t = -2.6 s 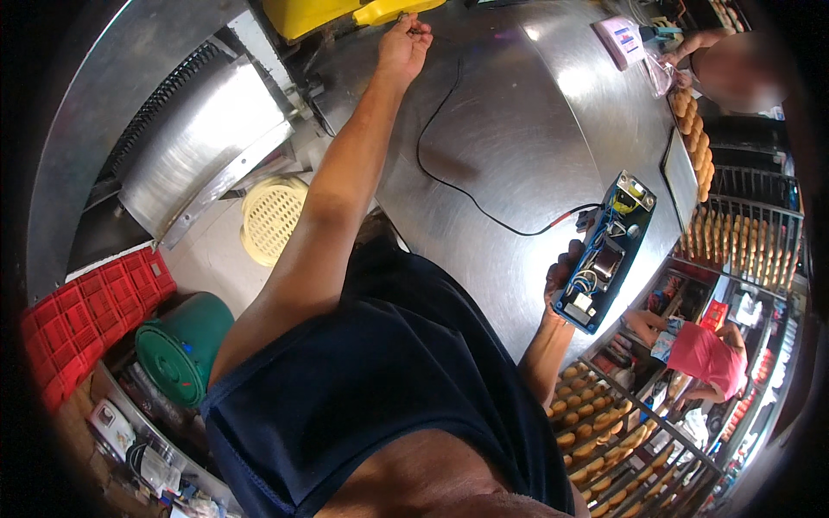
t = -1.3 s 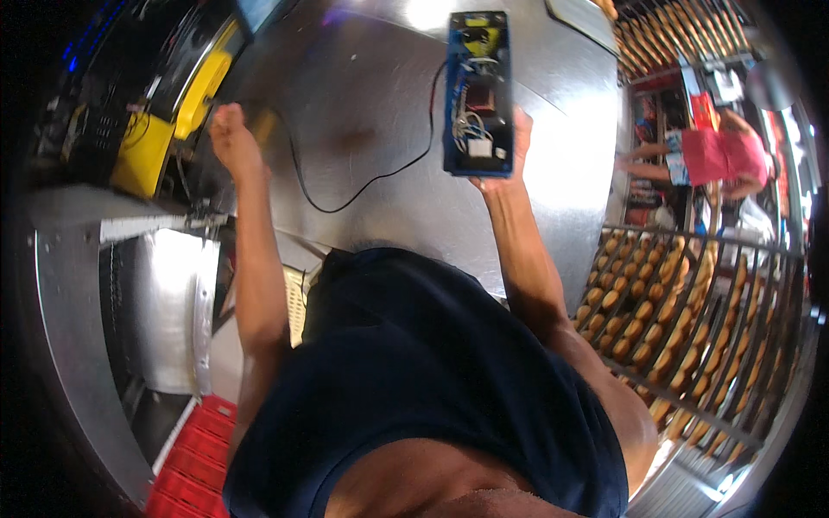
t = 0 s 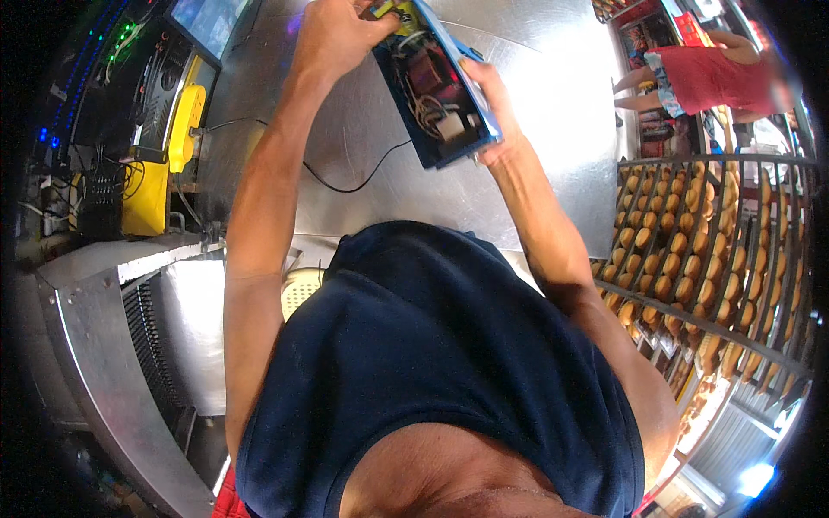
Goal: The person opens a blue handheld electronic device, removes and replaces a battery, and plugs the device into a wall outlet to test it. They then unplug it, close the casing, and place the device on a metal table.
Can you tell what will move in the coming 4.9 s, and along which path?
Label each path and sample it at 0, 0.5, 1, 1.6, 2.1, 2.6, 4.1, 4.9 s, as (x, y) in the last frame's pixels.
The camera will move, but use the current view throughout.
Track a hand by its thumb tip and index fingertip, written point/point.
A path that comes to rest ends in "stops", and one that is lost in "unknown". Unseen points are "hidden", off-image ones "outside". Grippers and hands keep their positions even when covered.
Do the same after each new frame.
blue heat sealer: (434, 85) (407, 88) (443, 91) (512, 57) outside outside outside outside
left hand: (392, 21)/outside (379, 44)/(370, 35) (403, 16)/outside outside unknown
right hand: (465, 64)/(423, 70) (428, 52)/(398, 73) (488, 78)/(435, 82) (549, 48)/(483, 21) outside outside outside outside

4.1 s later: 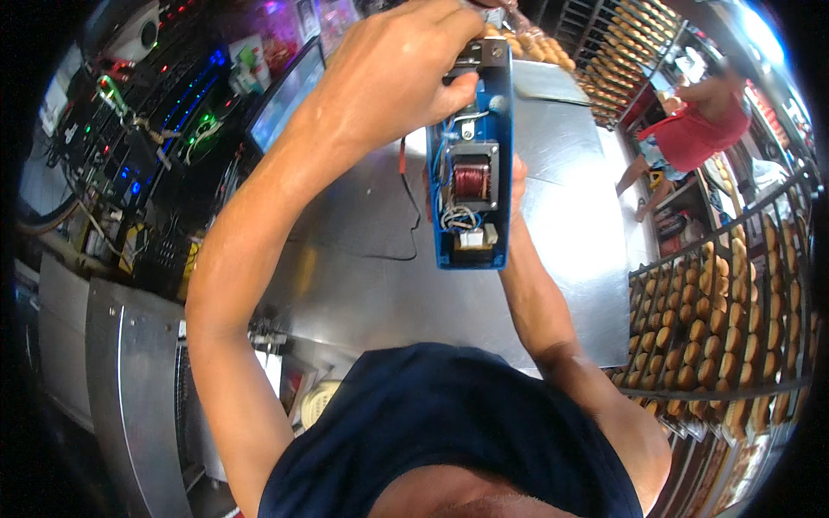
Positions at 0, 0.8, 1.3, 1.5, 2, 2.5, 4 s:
blue heat sealer: (471, 162) (471, 172) (479, 184) (488, 186) (485, 179) (476, 185) (476, 186)
left hand: (474, 69)/(461, 39) (465, 72)/(472, 32) (464, 77)/(442, 52) (472, 80)/(454, 52) (458, 98)/(459, 75) (470, 129)/(468, 124) (448, 111)/(442, 70)
right hand: (516, 143)/(438, 140) (517, 151)/(432, 149) (529, 166)/(457, 154) (531, 166)/(453, 159) (530, 147)/(457, 143) (517, 156)/(462, 158) (520, 157)/(463, 153)

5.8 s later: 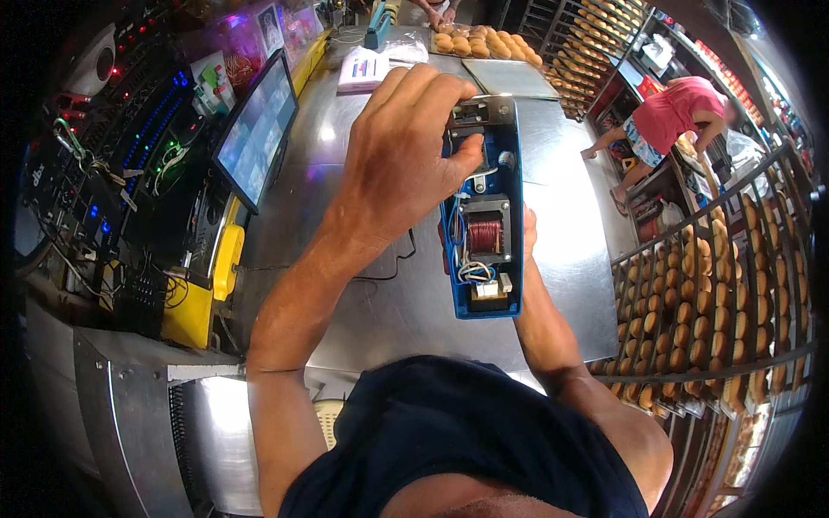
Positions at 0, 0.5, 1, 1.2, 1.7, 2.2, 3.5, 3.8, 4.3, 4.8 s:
blue heat sealer: (483, 214) (465, 207) (435, 224) (427, 250) (423, 256) (437, 250) (453, 246) (451, 246) (433, 252) (428, 276)
left hand: (469, 135)/(472, 97) (441, 118)/(426, 96) (407, 184)/(403, 176) (404, 213)/(401, 208) (402, 216)/(395, 208) (408, 218)/(394, 201) (368, 214)/(386, 181) (365, 219)/(388, 198) (359, 229)/(398, 212) (361, 248)/(403, 233)
right hand: (519, 204)/(456, 197) (507, 172)/(453, 174) (453, 194)/(430, 209) (440, 220)/(424, 235) (430, 233)/(419, 245) (441, 262)/(451, 220) (477, 240)/(429, 253) (474, 243)/(419, 261) (467, 233)/(428, 249) (476, 256)/(444, 273)

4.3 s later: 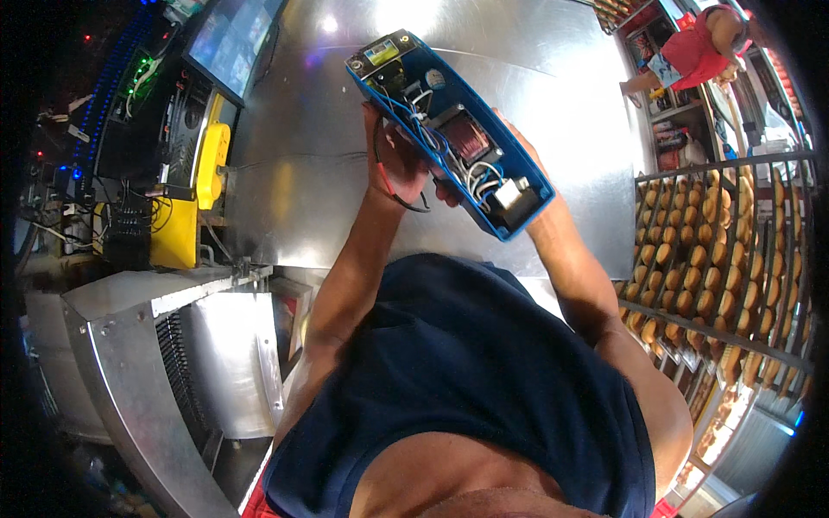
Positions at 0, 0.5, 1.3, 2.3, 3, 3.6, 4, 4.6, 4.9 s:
blue heat sealer: (451, 132) (443, 161) (452, 161) (445, 153) (454, 128) (501, 93) (504, 95) (479, 126) (481, 133)
left hand: (359, 105)/(407, 85) (361, 127)/(413, 109) (378, 130)/(424, 115) (433, 183)/(429, 140) (439, 151)/(431, 98) (483, 131)/(458, 26) (484, 109)/(466, 30) (441, 113)/(468, 101) (447, 123)/(464, 98)
right hand: (494, 111)/(445, 128) (505, 140)/(462, 158) (509, 174)/(465, 178) (491, 169)/(453, 153) (499, 150)/(459, 114) (549, 133)/(492, 67) (559, 118)/(492, 75) (529, 221)/(525, 157) (529, 222)/(518, 182)

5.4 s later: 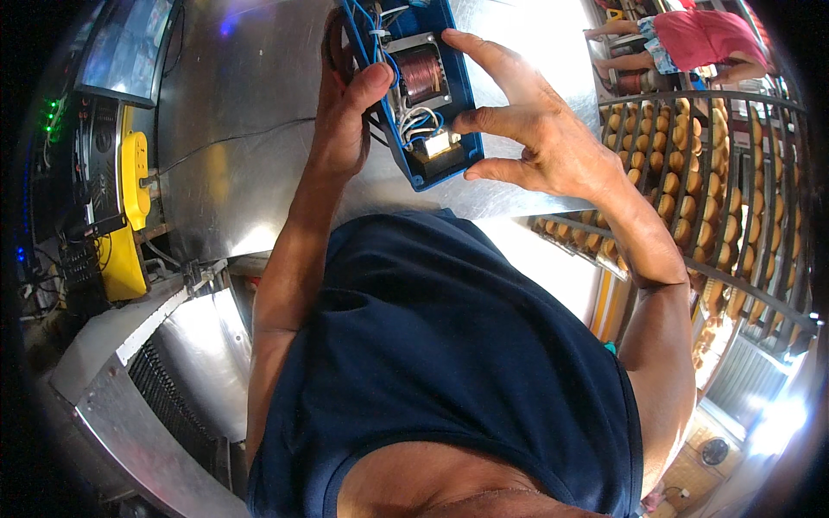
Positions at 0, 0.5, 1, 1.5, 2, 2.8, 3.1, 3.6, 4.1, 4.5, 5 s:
blue heat sealer: (417, 75) (408, 71) (411, 46) (419, 32) (410, 38) (371, 21) (369, 25) (346, 22) (338, 25) (328, 36) (345, 40)
left hand: (380, 70)/(364, 17) (373, 70)/(378, 24) (384, 57)/outside (408, 56)/outside (401, 57)/outside (320, 30)/(360, 4) (308, 35)/(355, 4) (287, 51)/outside (298, 55)/outside (302, 67)/(321, 2) (302, 68)/(324, 28)
right hand: (481, 166)/(461, 125) (478, 159)/(455, 120) (474, 141)/(485, 98) (465, 113)/(481, 89) (455, 116)/(468, 92) (481, 109)/(476, 100) (458, 115)/(447, 111) (471, 107)/(453, 120) (504, 36)/(402, 48) (482, 27)/(389, 51) (502, 61)/(430, 49)

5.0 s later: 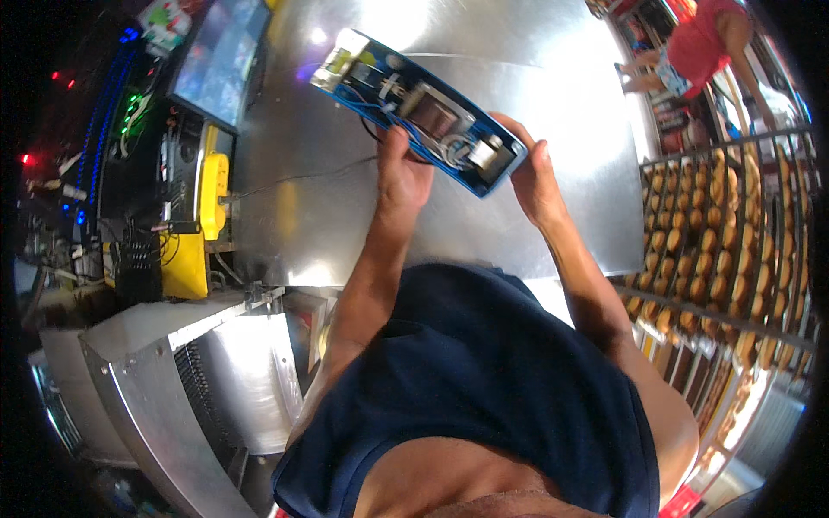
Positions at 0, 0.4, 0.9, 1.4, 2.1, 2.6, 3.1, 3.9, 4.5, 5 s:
blue heat sealer: (421, 111) (432, 127) (457, 144) (438, 147) (432, 99) (416, 94) (428, 115) (420, 127) (439, 100) (478, 114)
left hand: (386, 132)/(402, 97) (384, 130)/(431, 104) (430, 161)/(426, 129) (427, 137)/(433, 135) (375, 89)/(436, 69) (368, 95)/(420, 74) (448, 122)/(425, 106) (401, 115)/(420, 106) (456, 104)/(432, 87) (456, 128)/(454, 94)
right hand: (546, 137)/(489, 123) (493, 123)/(459, 120) (506, 155)/(457, 159) (466, 160)/(477, 127) (436, 28)/(445, 48) (432, 43)/(449, 47) (458, 110)/(470, 101) (477, 89)/(475, 90) (473, 116)/(454, 91) (525, 106)/(456, 109)

